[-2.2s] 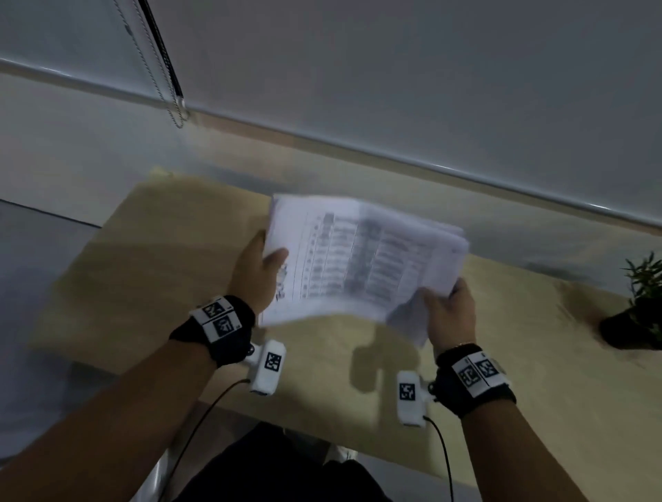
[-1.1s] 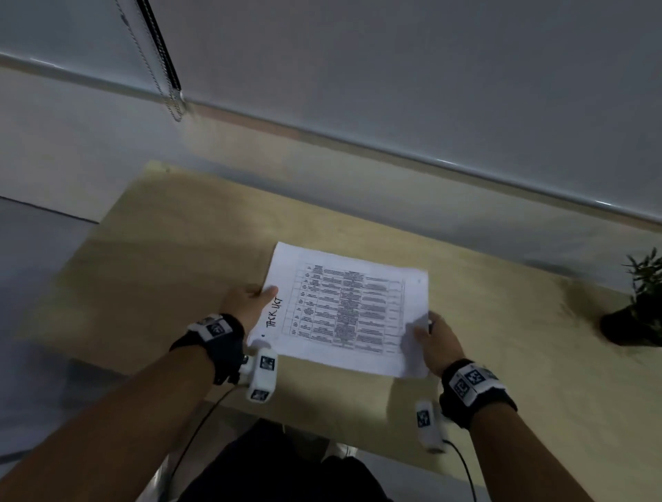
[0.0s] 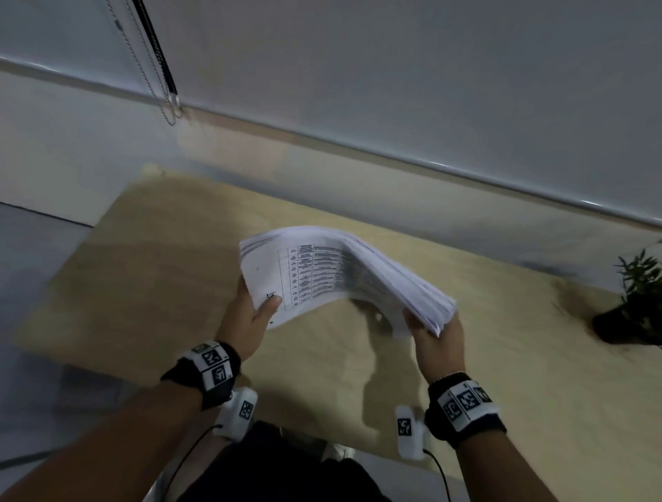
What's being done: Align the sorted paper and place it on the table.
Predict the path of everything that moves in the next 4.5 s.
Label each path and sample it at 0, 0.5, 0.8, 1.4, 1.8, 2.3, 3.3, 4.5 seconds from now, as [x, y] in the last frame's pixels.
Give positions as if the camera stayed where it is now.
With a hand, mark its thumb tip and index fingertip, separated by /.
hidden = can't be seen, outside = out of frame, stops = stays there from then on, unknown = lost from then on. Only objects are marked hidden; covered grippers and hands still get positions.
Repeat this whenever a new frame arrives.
stack of printed white paper: [344, 269] [350, 273] [353, 275] [356, 285] [379, 266] [392, 239] [379, 262] [374, 263]
left hand: [275, 297]/[262, 269] [289, 274]/[259, 249] [264, 247]/[275, 246] [291, 260]/[291, 254] [348, 262]/[352, 250] [321, 251]/[319, 243] [305, 192]/[323, 180] [325, 219]/[320, 206]
right hand: [411, 312]/[419, 298] [423, 295]/[442, 285] [429, 291]/[431, 278] [440, 294]/[433, 284] [433, 260]/[428, 246] [425, 273]/[429, 272] [474, 245]/[472, 228] [427, 266]/[441, 255]

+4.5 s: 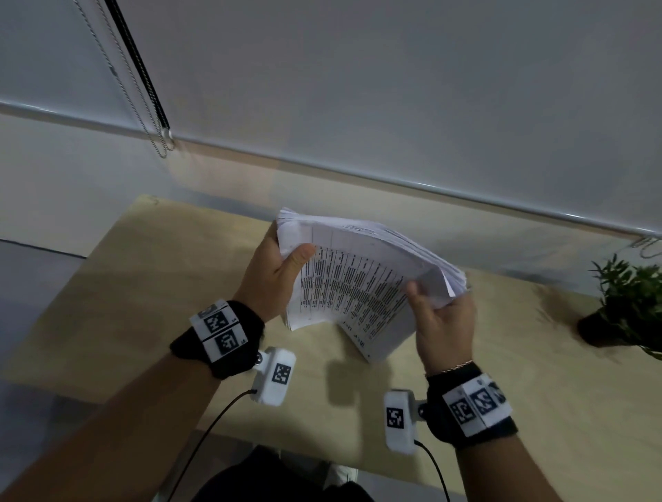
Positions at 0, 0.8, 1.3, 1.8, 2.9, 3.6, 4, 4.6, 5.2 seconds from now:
stack of printed white paper: [360, 279] [344, 274] [345, 294] [331, 332] [352, 295] [358, 276] [371, 261] [370, 264] [362, 277]
left hand: [312, 241]/[307, 229] [265, 244]/[269, 238] [276, 293]/[270, 282] [275, 304]/[266, 301] [272, 305]/[271, 289] [321, 259]/[340, 220] [323, 242]/[325, 222] [313, 265]/[314, 257] [323, 271]/[303, 248]
right hand: [410, 279]/[422, 269] [421, 292]/[474, 273] [401, 335]/[406, 333] [402, 339]/[414, 322] [420, 340]/[416, 348] [430, 276]/[418, 262] [419, 274]/[434, 257] [408, 292]/[420, 274] [395, 291]/[415, 277]

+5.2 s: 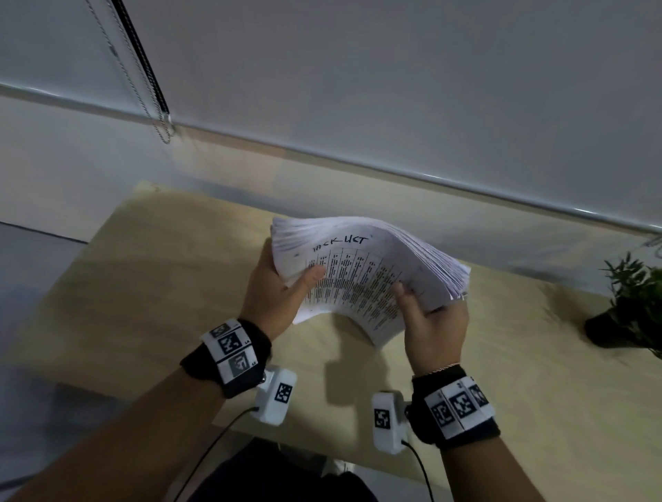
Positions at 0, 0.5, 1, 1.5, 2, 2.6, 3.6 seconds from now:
stack of printed white paper: [362, 271] [364, 271] [362, 274] [359, 272] [333, 317] [329, 334] [263, 294]
left hand: [321, 264]/[302, 240] [287, 209]/[302, 200] [314, 240]/[298, 219] [312, 260]/[307, 238] [310, 284]/[302, 279] [279, 314]/[281, 315] [218, 273]/[218, 270]
right hand: [396, 287]/[417, 273] [451, 251]/[448, 239] [411, 267]/[426, 257] [390, 290]/[404, 276] [380, 306]/[389, 300] [384, 341]/[376, 339] [307, 299]/[312, 306]

